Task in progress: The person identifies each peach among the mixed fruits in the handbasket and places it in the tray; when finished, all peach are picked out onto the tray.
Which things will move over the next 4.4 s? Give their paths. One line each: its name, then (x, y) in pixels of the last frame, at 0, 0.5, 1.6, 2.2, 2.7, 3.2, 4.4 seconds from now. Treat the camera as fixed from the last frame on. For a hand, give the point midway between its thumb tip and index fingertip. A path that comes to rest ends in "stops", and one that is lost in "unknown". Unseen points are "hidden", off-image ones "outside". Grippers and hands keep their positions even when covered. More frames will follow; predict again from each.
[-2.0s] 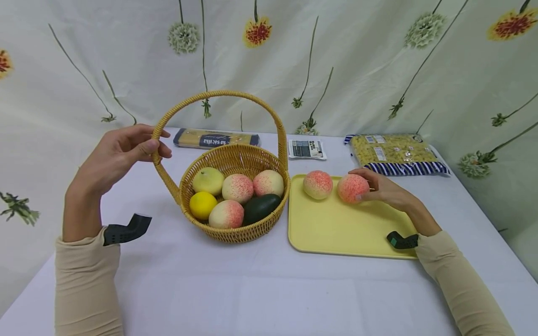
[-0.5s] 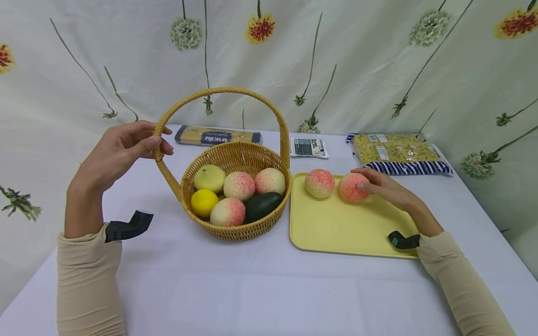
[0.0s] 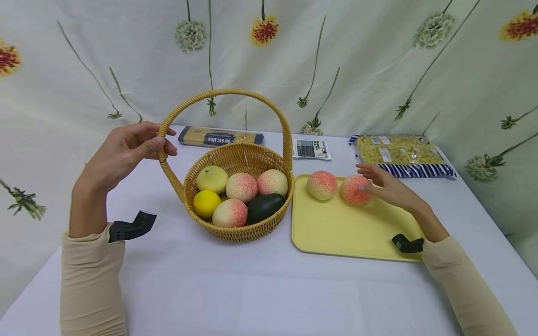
right hand: (346, 176) (333, 166) (268, 164) (242, 161) (228, 160) (222, 163) (221, 176)

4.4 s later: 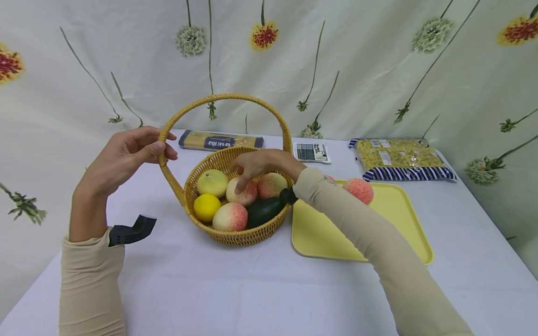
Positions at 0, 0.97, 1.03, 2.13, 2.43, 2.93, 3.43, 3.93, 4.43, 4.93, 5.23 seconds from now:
pink and cream peach: (241, 190) (241, 191) (241, 191) (232, 169) (230, 171) (227, 176) (237, 183) (249, 181) (266, 183) (284, 183) (291, 185)
right hand: (222, 180) (227, 190) (227, 190) (220, 167) (215, 170) (214, 175) (224, 181) (235, 178) (252, 180) (271, 181) (279, 182)

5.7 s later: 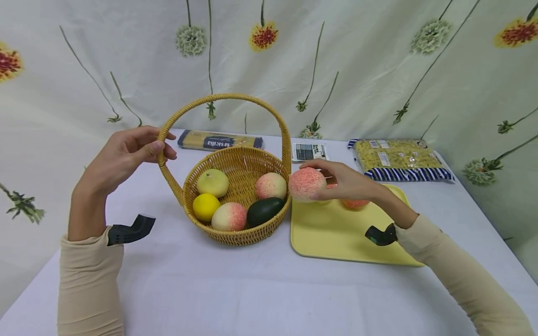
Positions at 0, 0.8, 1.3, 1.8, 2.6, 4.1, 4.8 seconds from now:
pink and cream peach: (308, 185) (339, 189) (350, 188) (361, 187) (375, 185) (391, 191) (391, 193)
right hand: (295, 181) (326, 185) (339, 184) (348, 182) (364, 180) (381, 184) (381, 187)

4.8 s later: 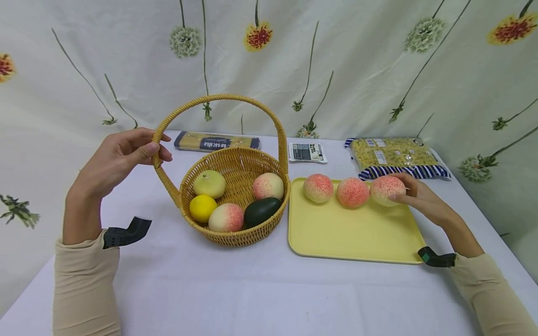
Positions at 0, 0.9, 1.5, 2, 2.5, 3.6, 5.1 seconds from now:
right hand: (377, 185) (379, 189) (377, 190) (379, 191) (377, 190) (381, 186) (327, 162)

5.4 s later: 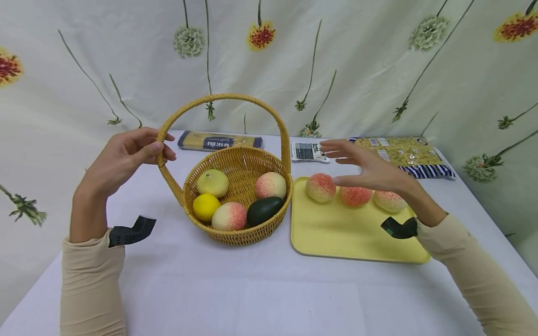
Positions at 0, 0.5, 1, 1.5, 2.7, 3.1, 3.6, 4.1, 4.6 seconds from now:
right hand: (315, 162) (294, 166) (267, 172) (250, 173) (238, 176) (243, 183) (249, 188) stops

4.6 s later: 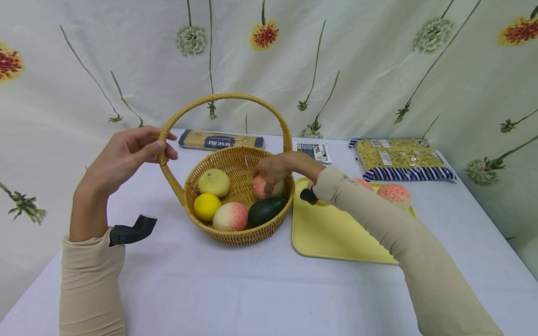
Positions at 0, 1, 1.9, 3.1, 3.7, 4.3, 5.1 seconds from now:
pink and cream peach: (268, 186) (263, 182) (267, 181) (290, 186) (303, 192) (314, 196) (325, 211)
right hand: (248, 185) (245, 181) (251, 180) (275, 184) (289, 189) (301, 193) (312, 208)

